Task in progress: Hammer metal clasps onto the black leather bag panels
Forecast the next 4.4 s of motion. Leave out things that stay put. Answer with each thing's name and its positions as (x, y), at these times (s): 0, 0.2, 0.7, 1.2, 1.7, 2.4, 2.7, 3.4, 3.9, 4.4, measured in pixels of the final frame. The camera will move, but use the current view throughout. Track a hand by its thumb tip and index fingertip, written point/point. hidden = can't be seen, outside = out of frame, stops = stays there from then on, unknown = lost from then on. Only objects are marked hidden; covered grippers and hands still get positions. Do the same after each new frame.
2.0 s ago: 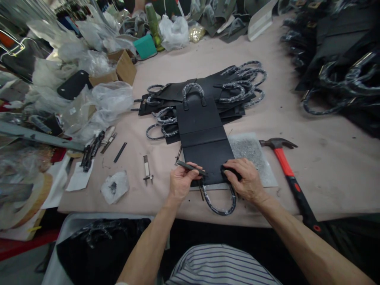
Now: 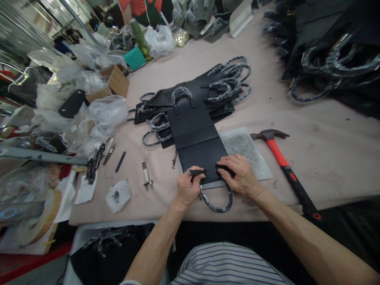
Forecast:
red and black claw hammer: (285, 167) (285, 167) (285, 166) (288, 172) (260, 183) (279, 162) stops
flat dark steel punch: (197, 172) (198, 171) (198, 171) (202, 173) (203, 170) (200, 169) (199, 171) (186, 166) (198, 170) (199, 171)
left hand: (201, 173)/(202, 172) (202, 173)/(204, 172) (202, 174)/(204, 172) (204, 174)/(206, 172) (204, 174)/(206, 173) (203, 174)/(205, 172) (203, 174)/(205, 172) (193, 169)/(194, 167) (203, 172)/(204, 171) (203, 172)/(205, 171)
right hand: (220, 169)/(218, 166) (220, 169)/(218, 166) (270, 159)/(268, 153) (276, 165)/(281, 169) (254, 205)/(269, 207) (275, 163)/(279, 175) (230, 171)/(228, 156) (215, 177)/(212, 161) stops

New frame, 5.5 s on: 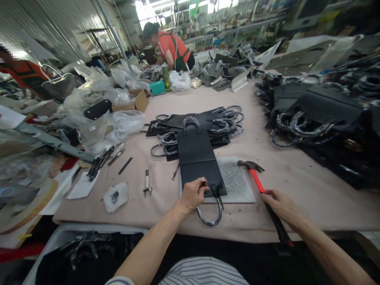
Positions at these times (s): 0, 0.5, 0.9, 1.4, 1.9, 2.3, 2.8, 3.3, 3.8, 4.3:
red and black claw hammer: (264, 196) (263, 184) (269, 189) (248, 197) (265, 193) stops
flat dark steel punch: (204, 184) (204, 181) (204, 182) (204, 184) (204, 182) (191, 170) (167, 171) (167, 177) stops
thin round hole punch: (176, 172) (176, 172) (176, 172) (176, 172) (176, 172) (176, 172) (176, 172) (176, 172) (178, 167) (193, 175)
left hand: (206, 186)/(207, 185) (205, 187)/(207, 186) (205, 187)/(207, 186) (205, 187)/(207, 186) (205, 186)/(207, 185) (194, 170)/(194, 173) (167, 178)/(166, 177) (164, 178)/(164, 178) (175, 173)/(176, 172) (197, 176)/(194, 174)
right hand: (262, 194)/(263, 198) (253, 183)/(256, 192) (254, 198)/(257, 200) (246, 202)/(256, 209) (256, 188)/(257, 185) (211, 195)/(208, 182) stops

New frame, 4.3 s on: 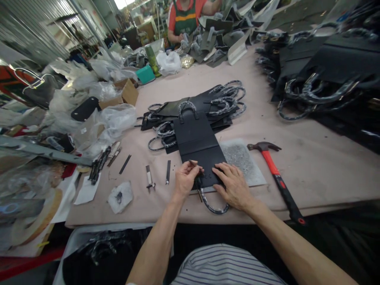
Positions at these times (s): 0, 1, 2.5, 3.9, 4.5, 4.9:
red and black claw hammer: (276, 174) (276, 174) (263, 168) (285, 182) stops
thin round hole punch: (195, 165) (201, 170) (207, 172) (208, 172) (195, 157) (172, 169)
left hand: (199, 167)/(196, 165) (203, 171)/(204, 171) (207, 175)/(211, 176) (210, 175)/(212, 175) (192, 159)/(195, 161) (175, 170)/(176, 172)
right hand: (216, 184)/(213, 170) (216, 183)/(213, 170) (252, 174)/(263, 183) (259, 172)/(258, 161) (222, 189)/(216, 175) (229, 194)/(218, 181)

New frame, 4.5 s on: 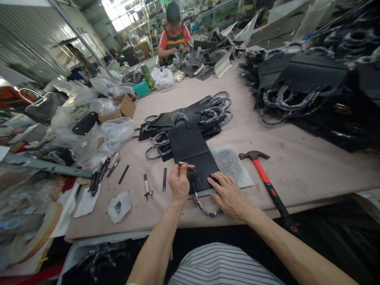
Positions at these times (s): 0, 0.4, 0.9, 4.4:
thin round hole punch: (186, 165) (168, 177) (169, 179) (174, 181)
left hand: (184, 167)/(187, 168) (171, 178)/(172, 179) (171, 181)/(170, 177) (174, 182)/(174, 177)
right hand: (214, 193)/(208, 181) (220, 198)/(210, 186) (227, 199)/(210, 190) unknown

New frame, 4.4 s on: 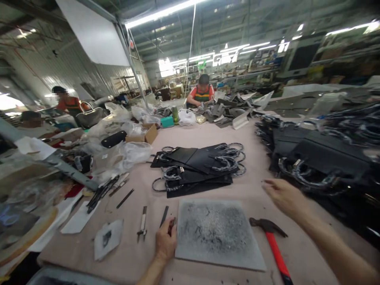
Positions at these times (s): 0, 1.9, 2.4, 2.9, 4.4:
black leather bag panel with gold clasp: (199, 163) hidden (212, 189) (208, 180) (200, 203)
left hand: (173, 225)/(174, 219) (172, 226)/(176, 221) (166, 212)/(164, 210) (195, 244)/(191, 252) outside

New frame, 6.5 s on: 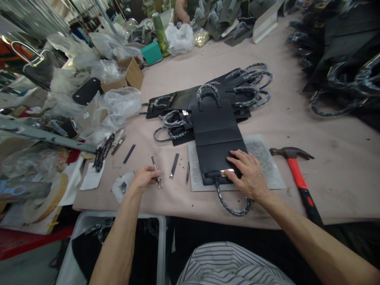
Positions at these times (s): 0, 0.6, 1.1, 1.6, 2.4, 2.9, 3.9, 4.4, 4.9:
silver pronged punch tool: (156, 171) (193, 166) (194, 172) (193, 171) (193, 173) (199, 169) (195, 188) (193, 183) (199, 174)
left hand: (163, 171)/(155, 172) (199, 171)/(193, 167) (201, 177)/(197, 174) (198, 176)/(195, 173) (199, 178)/(197, 175) (204, 174)/(205, 172) (201, 186)/(202, 184) (199, 183)/(201, 180) (203, 177)/(204, 175)
right hand: (226, 170)/(226, 159) (227, 169)/(227, 159) (226, 169)/(227, 159) (227, 169)/(228, 159) (227, 169)/(227, 159) (227, 168)/(227, 159) (209, 167)/(215, 165) stops

